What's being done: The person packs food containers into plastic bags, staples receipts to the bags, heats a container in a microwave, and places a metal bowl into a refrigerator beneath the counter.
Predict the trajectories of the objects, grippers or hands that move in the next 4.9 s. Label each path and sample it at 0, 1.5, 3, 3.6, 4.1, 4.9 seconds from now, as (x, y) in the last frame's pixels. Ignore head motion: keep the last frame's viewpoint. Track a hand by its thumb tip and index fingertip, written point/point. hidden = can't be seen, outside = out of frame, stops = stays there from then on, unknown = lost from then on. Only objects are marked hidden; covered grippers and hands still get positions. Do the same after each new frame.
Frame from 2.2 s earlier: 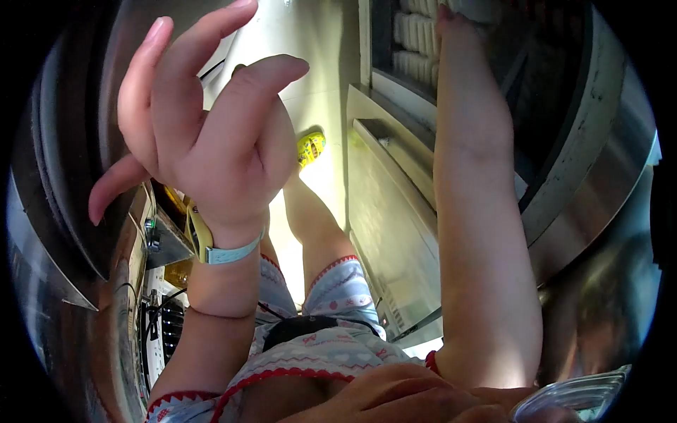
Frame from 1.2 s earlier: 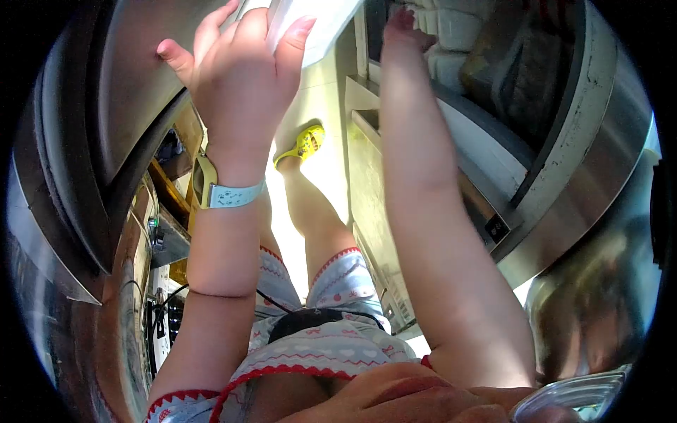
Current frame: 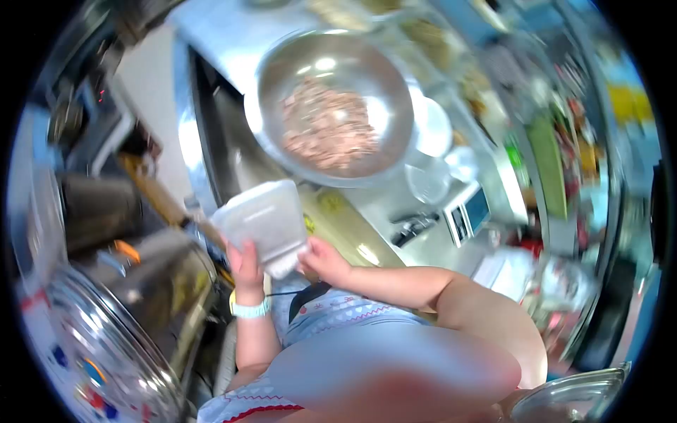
white lidded food container: (262, 225) (521, 373) hidden hidden hidden hidden
left hand: (249, 243)/(242, 225) (515, 371)/(526, 359) (486, 367)/(489, 363) (545, 378)/(554, 367) (545, 377)/(551, 375) (510, 374)/(511, 372)
right hand: (299, 254)/(295, 249) (517, 385)/(518, 374) (610, 304)/(610, 301) (602, 304)/(603, 299) (589, 343)/(588, 341) (592, 336)/(591, 332)

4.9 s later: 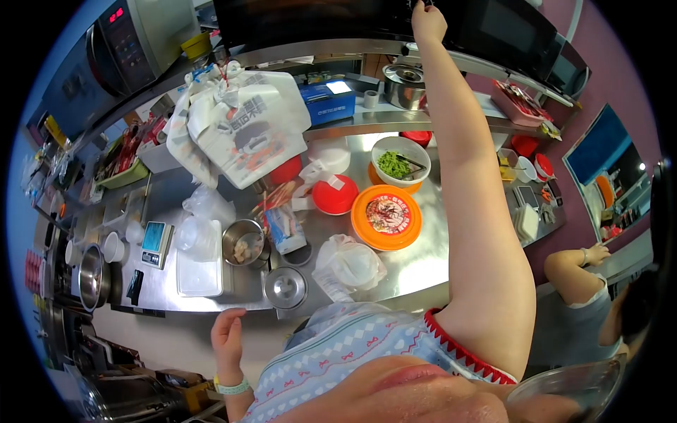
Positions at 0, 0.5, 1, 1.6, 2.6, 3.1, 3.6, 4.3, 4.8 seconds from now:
left hand: (238, 321)/(243, 314) outside unknown
right hand: outside/(420, 8) (215, 315)/(202, 316) (100, 378)/(104, 386) (117, 263)/(120, 269) (424, 4)/(429, 18) outside/(423, 9) (347, 114)/(333, 118) (145, 336)/(147, 338) (107, 297)/(112, 298)

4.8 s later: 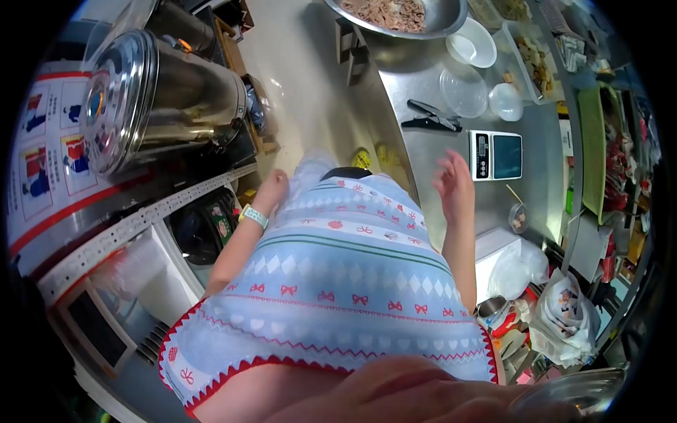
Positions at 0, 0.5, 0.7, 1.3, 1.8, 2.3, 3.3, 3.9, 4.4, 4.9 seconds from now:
large metal bowl of sliced meat: (398, 14) outside (388, 2) (436, 6) (448, 9) outside (495, 115) (393, 138) (331, 131) (396, 126)
stainless steel refrigerator door: hidden hidden hidden outside (323, 1) (271, 19) hidden hidden hidden hidden
stainless steel refrigerator door with inner label: (379, 116) (379, 116) (379, 116) (379, 116) (379, 116) (379, 116) (379, 141) (330, 153) (324, 207) (316, 226)
left hand: (284, 175)/(282, 177) outside outside/(338, 1) (336, 15)/(333, 6) (343, 30)/(342, 28) (261, 30)/(262, 29) (344, 50)/(343, 43) (262, 144)/(255, 136) (248, 204)/(240, 199) (224, 230)/(225, 225)
right hand: (458, 160)/(447, 152) (403, 25)/(400, 30) (395, 38)/(400, 40) (408, 44)/(408, 43) (418, 53)/(417, 51) (406, 30)/(392, 19) (437, 194)/(435, 169) (383, 207)/(373, 195) (357, 153)/(358, 153) (391, 155)/(390, 152)

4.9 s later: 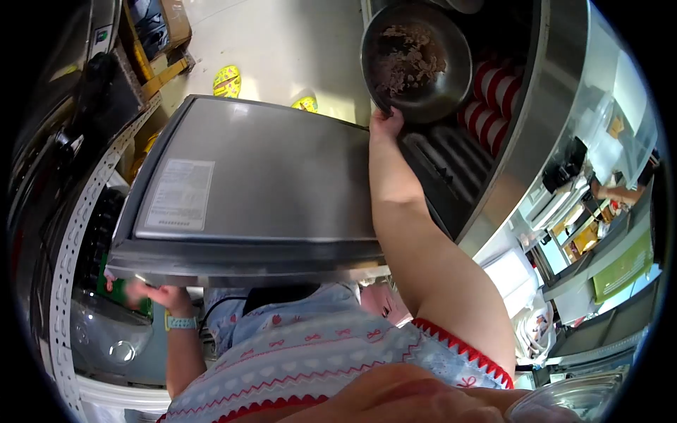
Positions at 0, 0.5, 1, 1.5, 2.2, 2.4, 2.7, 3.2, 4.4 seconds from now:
large metal bowl of sliced meat: (416, 63) (406, 61) (373, 30) (377, 23) (421, 22) (424, 22) (432, 17) (440, 16) hidden
left hand: (143, 280)/(141, 272) (164, 275)/(137, 276) (173, 276)/(149, 267) (160, 271)/(136, 267) (139, 295)/(132, 273) (129, 297)/(137, 256) (138, 294)/(123, 272) (130, 283)/(124, 263) unknown
right hand: (393, 106)/(393, 100) (374, 95)/(374, 88) (357, 82)/(360, 77) (359, 70)/(359, 63) (393, 53)/(389, 45) (399, 45)/(393, 40) (399, 30)/(396, 24) (401, 7)/(368, 2) unknown

